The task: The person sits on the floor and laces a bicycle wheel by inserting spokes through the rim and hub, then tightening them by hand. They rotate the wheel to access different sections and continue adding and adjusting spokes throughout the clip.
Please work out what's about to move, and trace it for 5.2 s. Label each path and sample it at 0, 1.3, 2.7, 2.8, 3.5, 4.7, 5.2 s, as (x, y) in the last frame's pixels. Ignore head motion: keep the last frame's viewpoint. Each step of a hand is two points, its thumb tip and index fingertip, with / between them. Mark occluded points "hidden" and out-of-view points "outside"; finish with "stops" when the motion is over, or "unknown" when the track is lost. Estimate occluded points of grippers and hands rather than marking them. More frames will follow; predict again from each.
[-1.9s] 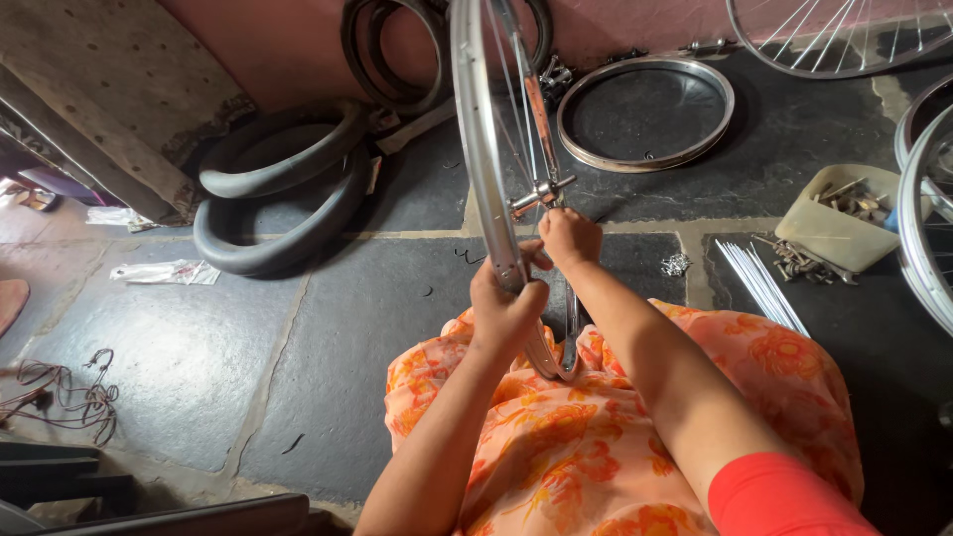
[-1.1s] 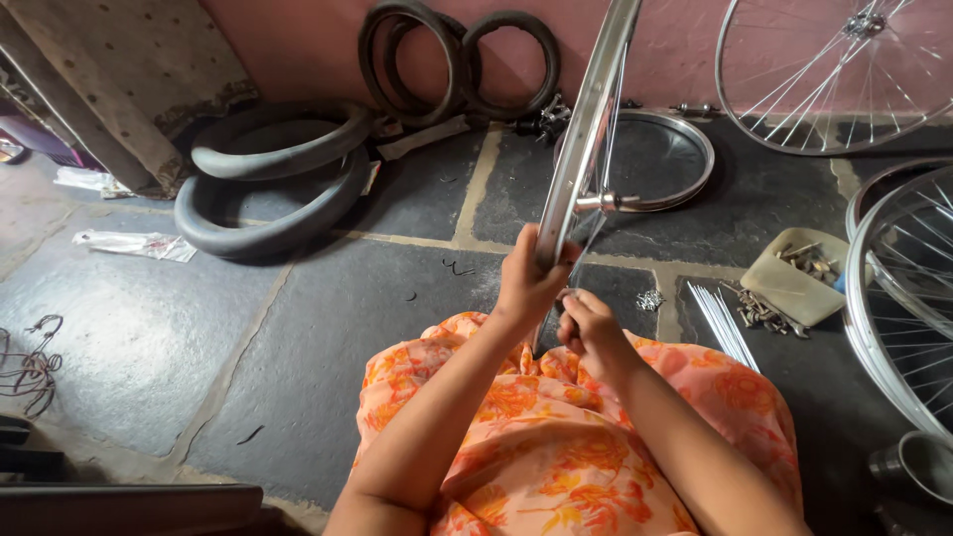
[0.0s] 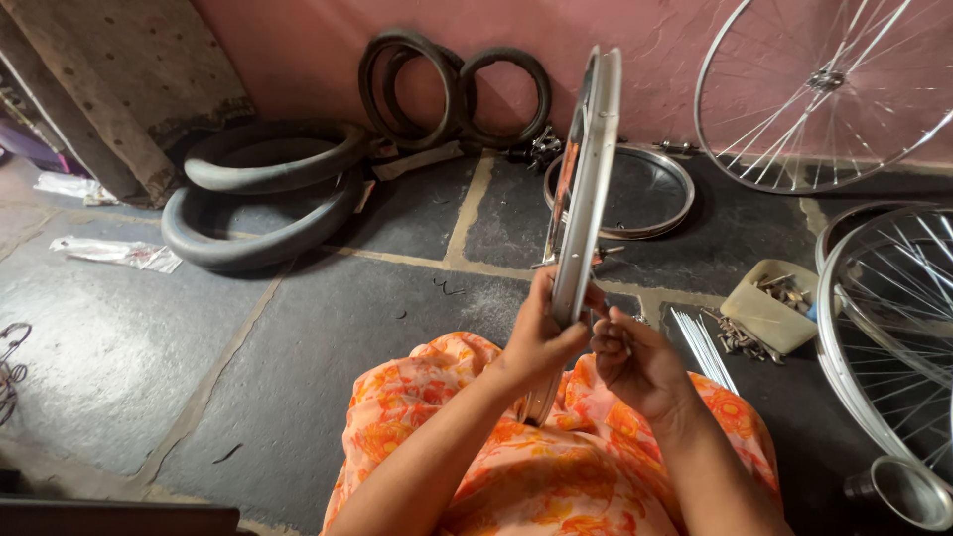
partly laced silver bicycle wheel: (582, 220) (569, 223) (558, 228) (543, 225) (535, 204) (560, 210) (560, 212)
left hand: (583, 323)/(580, 273) (573, 321)/(560, 312) (565, 321)/(564, 307) (558, 317)/(554, 303) (549, 307)/(547, 296) (578, 306)/(567, 290) (580, 309)/(571, 297)
right hand: (617, 314)/(593, 311) (571, 278)/(557, 276) (596, 288)/(589, 292) (624, 286)/(625, 281) (623, 324)/(622, 328) (563, 304)/(549, 293) (563, 310)/(551, 299)

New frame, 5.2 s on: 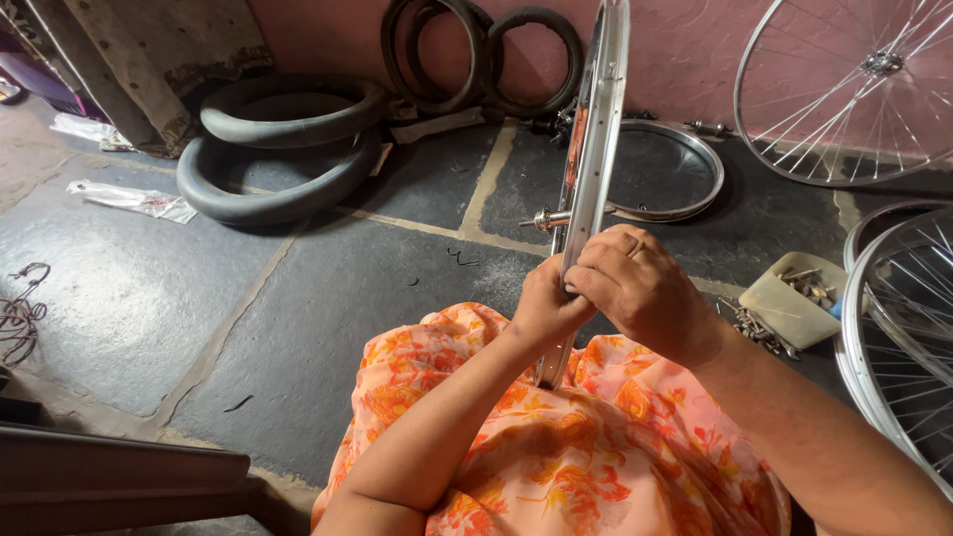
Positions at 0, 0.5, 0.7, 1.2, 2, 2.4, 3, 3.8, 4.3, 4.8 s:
partly laced silver bicycle wheel: (590, 186) (589, 186) (591, 185) (592, 188) (596, 188) (593, 187) (589, 187) (588, 187) (565, 195) (566, 193)
left hand: (599, 288)/(590, 275) (602, 291)/(593, 271) (602, 302)/(591, 277) (600, 305)/(590, 284) (600, 306)/(590, 282) (596, 303)/(585, 284) (592, 304)/(585, 285) (592, 307)/(581, 285) (558, 310)/(560, 293) (559, 313)/(563, 294)
right hand: (585, 288)/(575, 275) (588, 289)/(574, 275) (587, 293)/(581, 287) (582, 298)/(585, 294) (580, 292)/(584, 289) (577, 298)/(582, 292) (582, 309)/(578, 292) (571, 304)/(576, 296) (653, 206)/(660, 220) (569, 223)/(578, 237)

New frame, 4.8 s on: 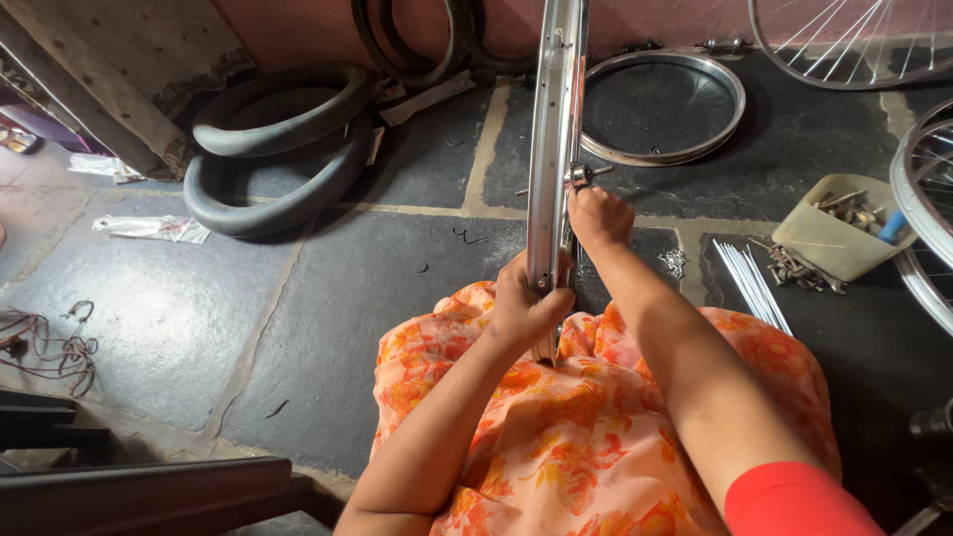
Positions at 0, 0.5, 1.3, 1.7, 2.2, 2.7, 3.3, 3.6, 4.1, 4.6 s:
partly laced silver bicycle wheel: (551, 164) (557, 141) (557, 162) (560, 160) (568, 166) (572, 165) (581, 160) (584, 153) (583, 149) (555, 162)
left hand: (561, 291)/(563, 271) (566, 224)/(545, 185) (582, 251)/(560, 221) (573, 277)/(563, 240) (579, 280)/(562, 250) (587, 287)/(595, 237) (577, 289)/(586, 246) (573, 289)/(582, 240) (574, 289)/(583, 249) (576, 272)/(575, 232)
right hand: (571, 187)/(583, 201) (587, 221)/(592, 222) (598, 240)/(600, 250) (581, 204)/(573, 210) (577, 211)/(566, 220) (603, 221)/(589, 231) (680, 272)/(674, 265) (678, 278)/(677, 278) (669, 249)/(672, 244) (608, 264)/(588, 252)

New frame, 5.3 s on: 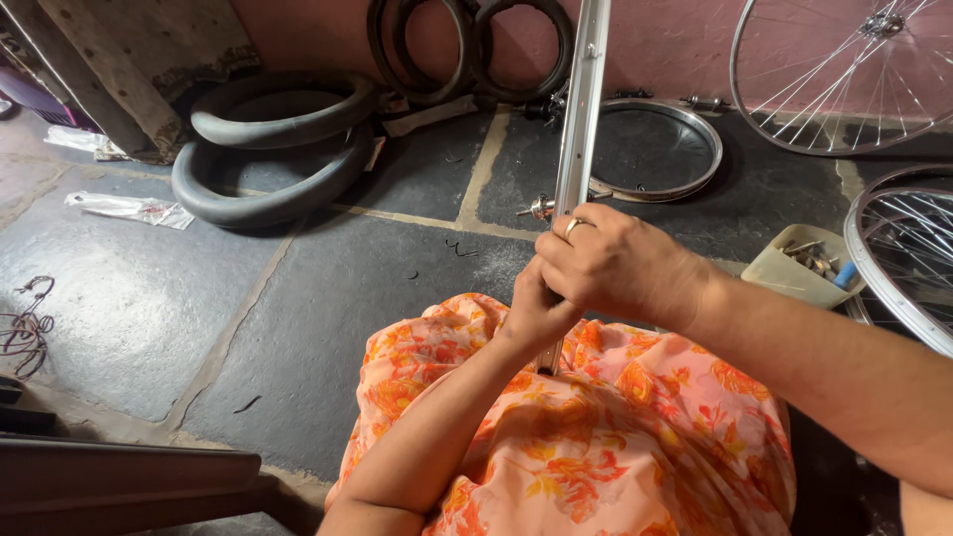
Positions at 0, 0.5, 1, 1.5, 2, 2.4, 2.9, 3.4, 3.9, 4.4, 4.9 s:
partly laced silver bicycle wheel: (573, 171) (572, 171) (574, 169) (571, 170) (584, 175) (586, 177) (573, 177) (561, 176) (556, 174) (553, 160) (568, 160)
left hand: (588, 286)/(578, 265) (582, 295)/(573, 275) (587, 295)/(576, 276) (581, 294)/(570, 272) (591, 298)/(580, 280) (592, 302)/(583, 284) (573, 304)/(570, 271) (556, 303)/(566, 248) (552, 288)/(564, 244) (554, 224)/(528, 169) (562, 248)/(557, 214)
right hand: (567, 271)/(570, 270) (569, 280)/(572, 276) (564, 278)/(571, 274) (558, 278)/(571, 278) (569, 275)/(576, 280) (569, 277)/(577, 279) (568, 288)/(577, 289) (579, 228)/(587, 229) (569, 216)/(573, 221) (531, 264)/(526, 267) (522, 283)/(519, 274)

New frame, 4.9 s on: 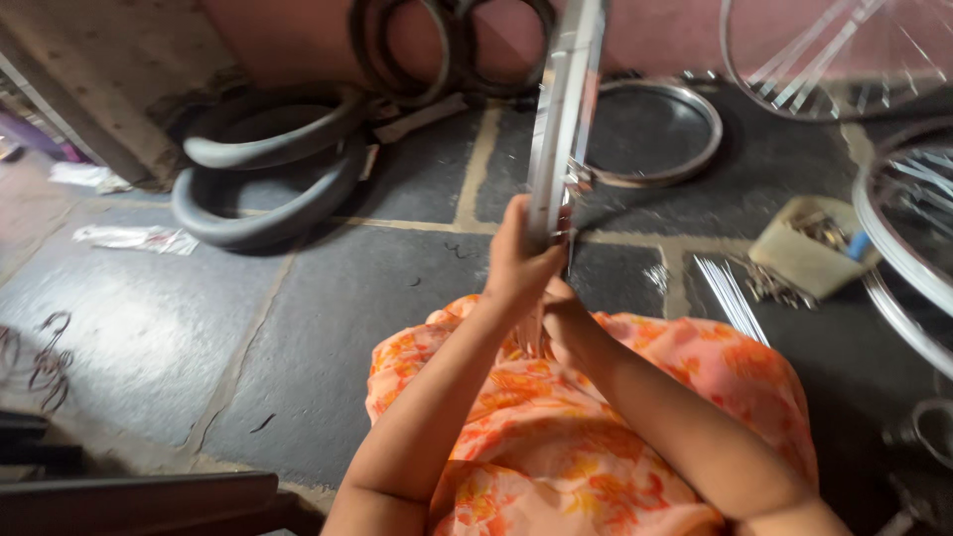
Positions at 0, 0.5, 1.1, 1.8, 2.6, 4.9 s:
partly laced silver bicycle wheel: (555, 156) (591, 168) (557, 177) (565, 179) (566, 188) (540, 181)
left hand: (557, 246)/(549, 212) (598, 271)/(593, 225) (571, 282)/(548, 260) (572, 291)/(552, 268) (565, 311)/(569, 281) (551, 287)/(557, 264)
right hand: (523, 283)/(519, 273) (577, 294)/(562, 289) (578, 240)/(566, 246) (566, 254)/(551, 248) (690, 366)/(687, 365) unknown

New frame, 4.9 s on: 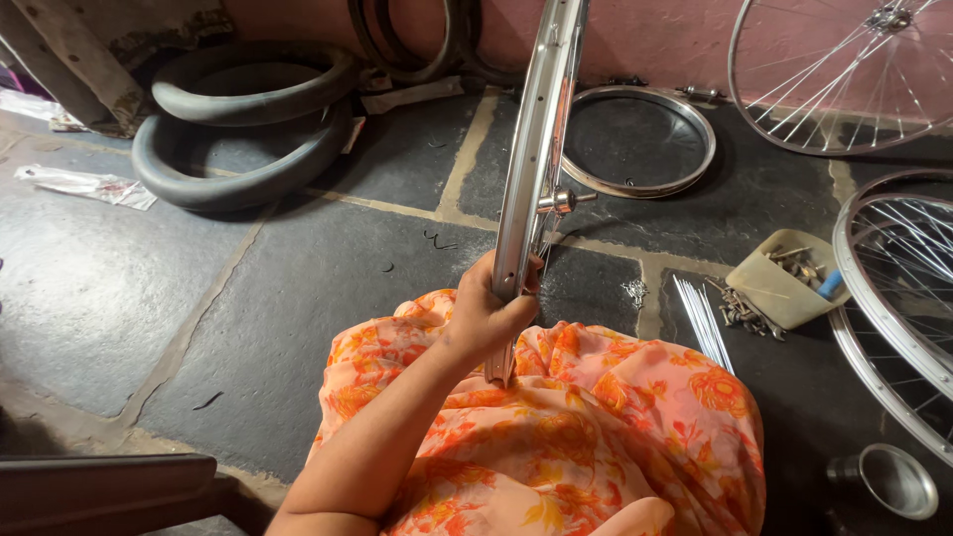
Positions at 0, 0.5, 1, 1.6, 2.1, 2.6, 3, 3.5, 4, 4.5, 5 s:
partly laced silver bicycle wheel: (529, 182) (523, 185) (533, 183) (515, 182) (513, 160) (536, 165) (545, 176) (542, 174) (549, 169) stops
left hand: (527, 297)/(536, 273) (525, 295)/(533, 266) (532, 299)/(537, 277) (517, 294)/(520, 266) (505, 291)/(505, 270) (533, 292)/(534, 267) (550, 285)/(541, 273) (564, 270)/(555, 252) (563, 278)/(551, 253) (565, 280)/(553, 258) (565, 286)/(554, 268)

